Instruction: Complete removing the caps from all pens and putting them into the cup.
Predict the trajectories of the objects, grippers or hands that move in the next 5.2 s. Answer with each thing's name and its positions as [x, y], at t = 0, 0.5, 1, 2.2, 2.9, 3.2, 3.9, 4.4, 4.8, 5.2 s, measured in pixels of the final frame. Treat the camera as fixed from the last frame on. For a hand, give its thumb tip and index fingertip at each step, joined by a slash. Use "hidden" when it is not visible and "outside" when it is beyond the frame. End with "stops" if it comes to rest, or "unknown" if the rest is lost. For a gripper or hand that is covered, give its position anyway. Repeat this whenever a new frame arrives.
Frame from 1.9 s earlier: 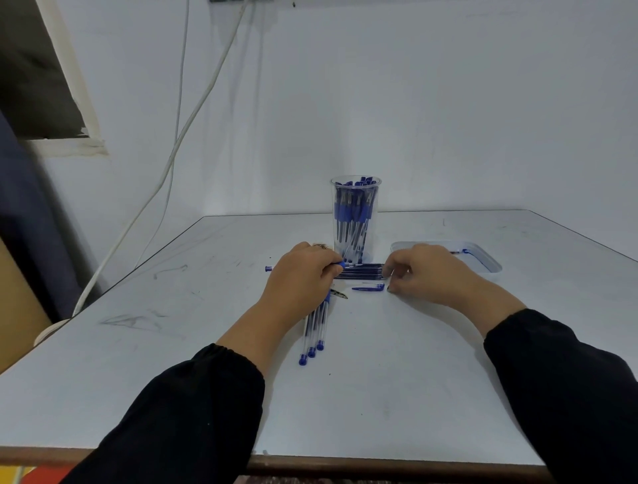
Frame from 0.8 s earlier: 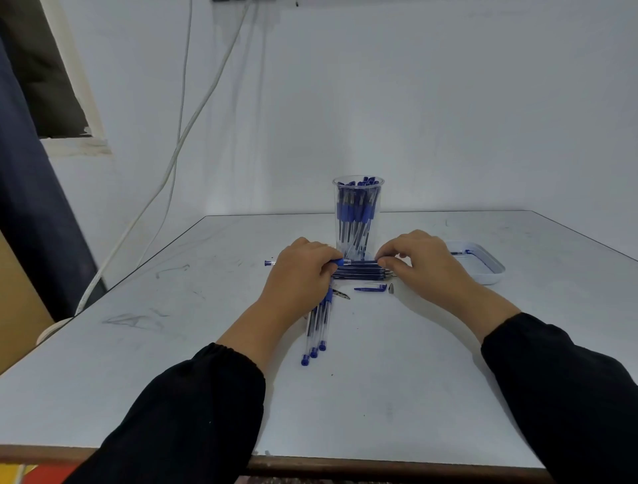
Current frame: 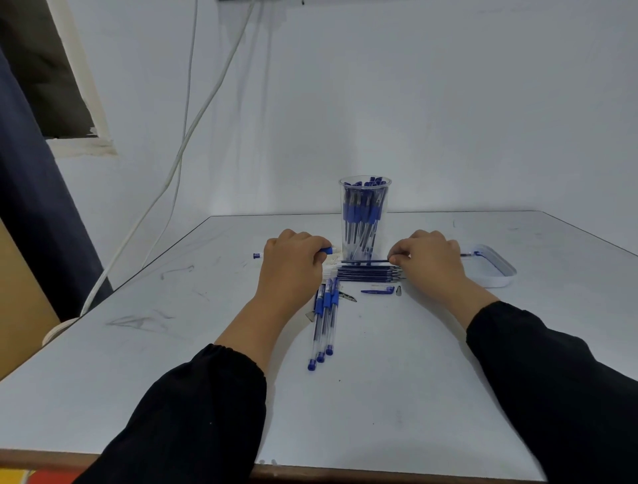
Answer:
clear pen with blue grip: [295, 253] [300, 255] [301, 256] [315, 263] [314, 260] [314, 260] [313, 261] [317, 263] [305, 256] [311, 257]
blue ink refill: hidden hidden hidden [440, 262] [393, 256] [390, 253] [389, 252] [371, 258] [374, 252] [367, 255]
left hand: [319, 244]/[328, 240] [323, 248]/[333, 243] [325, 248]/[335, 244] [338, 256]/[348, 248] [340, 254]/[346, 243] [338, 253]/[345, 241] [337, 251]/[344, 240] [342, 255]/[349, 244] [330, 247]/[339, 238] [335, 250]/[343, 239]
right hand: [397, 248]/[387, 252] [389, 251]/[380, 252] [395, 246]/[387, 249] [455, 264]/[438, 264] [402, 252]/[393, 255] [399, 248]/[389, 252] [398, 248]/[389, 250] [380, 254]/[368, 252] [408, 251]/[402, 247] [396, 251]/[395, 264]

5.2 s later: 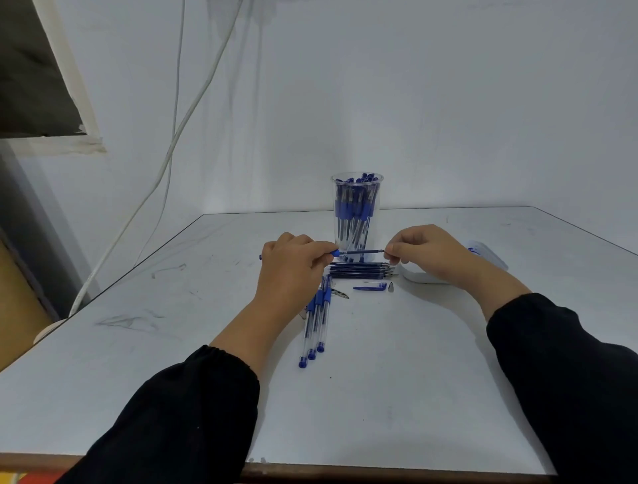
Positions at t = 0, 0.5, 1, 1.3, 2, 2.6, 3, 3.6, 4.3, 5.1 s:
small metal pen tip: [391, 287] [391, 287] [390, 287] [384, 275] [363, 255] [357, 252] [355, 254] [356, 255] [357, 254] [350, 255]
left hand: [326, 247]/[335, 236] [337, 253]/[343, 243] [334, 251]/[342, 240] [334, 251]/[341, 239] [336, 250]/[343, 238] [337, 249]/[343, 238] [338, 249]/[344, 238] [338, 253]/[345, 242] [340, 256]/[346, 246] [331, 249]/[338, 239]
right hand: [388, 247]/[386, 261] [373, 259]/[359, 264] [385, 284]/[385, 283] [383, 270]/[382, 270] [366, 262]/[365, 251] [359, 239]/[357, 263] [351, 251]/[353, 255] [354, 252]/[355, 261] [354, 254]/[359, 260] [373, 284]/[373, 277]

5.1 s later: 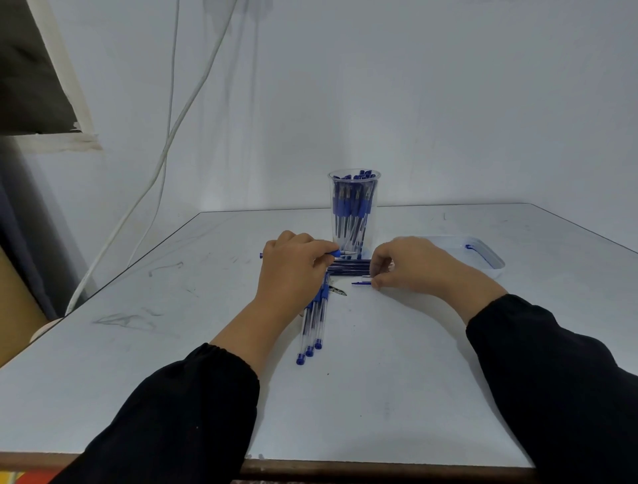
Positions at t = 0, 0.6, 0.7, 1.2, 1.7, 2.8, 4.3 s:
clear pen with blue grip: [305, 253] [309, 258] [309, 258] [314, 260] [312, 260] [318, 241] [355, 212]
clear pen cap with blue clip: [367, 282] [359, 259] [358, 259] [356, 258] [357, 259] [359, 234] [361, 174]
left hand: [328, 246]/[335, 236] [330, 251]/[341, 244] [331, 251]/[340, 244] [340, 250]/[346, 238] [353, 256]/[354, 250] [346, 240]/[347, 227] [355, 209]/[327, 193]
right hand: [370, 280]/[370, 274] [364, 263]/[364, 257] [363, 263]/[365, 258] [357, 266]/[361, 258] [356, 268]/[360, 260] [364, 235]/[365, 231] [365, 162]/[366, 163]

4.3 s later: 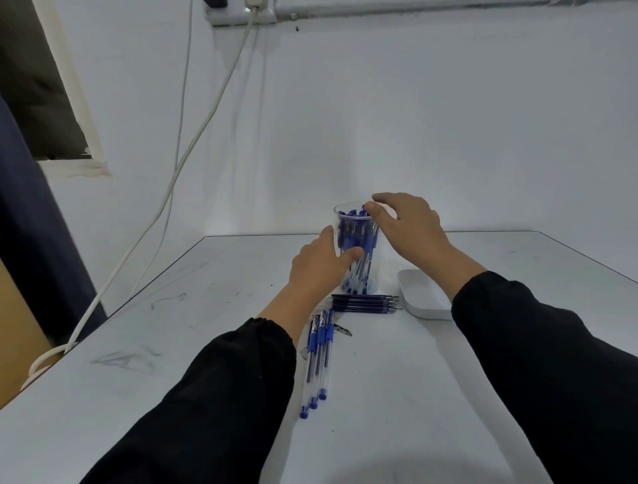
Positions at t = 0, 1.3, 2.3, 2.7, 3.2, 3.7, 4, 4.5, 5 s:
clear pen with blue grip: [327, 355] [348, 359] [334, 304] [327, 314] [316, 311] [306, 306] [311, 306] [321, 303] [320, 302]
clear pen cap with blue clip: hidden hidden [376, 305] [373, 316] [384, 312] [376, 329] stops
small metal pen tip: hidden hidden hidden hidden hidden [349, 298] [353, 300] [365, 305] [364, 303]
left hand: [360, 245]/[332, 226] [316, 289]/[323, 271] [336, 295]/[342, 290] [361, 307]/[364, 305] [366, 307]/[366, 305] [338, 294]/[345, 283] [335, 298]/[344, 293] [349, 299]/[355, 293] [348, 298]/[355, 292]
right hand: [371, 199]/[371, 198] [350, 333]/[337, 326] [377, 306]/[369, 299] [364, 317]/[357, 309] [365, 319]/[360, 311] [377, 326]/[377, 316] [376, 320]/[374, 311] [363, 306]/[363, 305] [367, 304]/[365, 303]

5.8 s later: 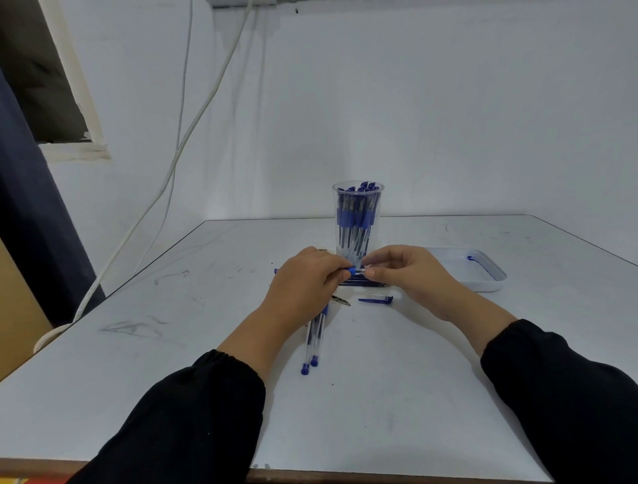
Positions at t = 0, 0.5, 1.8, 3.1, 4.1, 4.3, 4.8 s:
clear pen with blue grip: [319, 270] [318, 270] [311, 270] [292, 260] stops
small metal pen tip: [363, 270] [365, 270] [387, 290] stops
blue ink refill: hidden hidden [355, 268] [377, 258] [359, 286] stops
left hand: [347, 266]/[352, 262] [347, 265]/[352, 261] [341, 262]/[346, 257] [310, 253]/[322, 248] stops
right hand: [365, 271]/[362, 266] [367, 265]/[363, 266] [384, 279]/[369, 271] [403, 252]/[396, 253] [380, 275]/[374, 279] stops

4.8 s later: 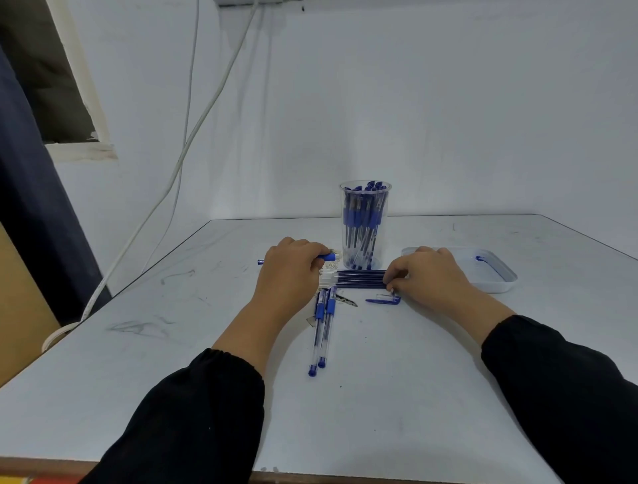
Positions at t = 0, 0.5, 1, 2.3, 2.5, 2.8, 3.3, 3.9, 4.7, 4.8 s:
clear pen with blue grip: [298, 259] [300, 261] [306, 262] [319, 265] [320, 265] [319, 264] [319, 265] [327, 267] [316, 264] [317, 265]
left hand: [318, 251]/[327, 245] [319, 253]/[329, 246] [324, 255]/[334, 249] [338, 260]/[349, 251] [340, 262]/[350, 252] [340, 258]/[349, 248] [340, 263]/[352, 253] [346, 267]/[358, 259] [334, 258]/[345, 250] [336, 260]/[347, 251]
right hand: [388, 276]/[381, 277] [396, 270]/[391, 273] [438, 277]/[430, 282] [389, 261]/[380, 262] [387, 261]/[378, 263] [391, 260]/[384, 261] [390, 261]/[381, 264] [381, 264]/[371, 260] [402, 261]/[394, 257] [396, 258]/[389, 253]

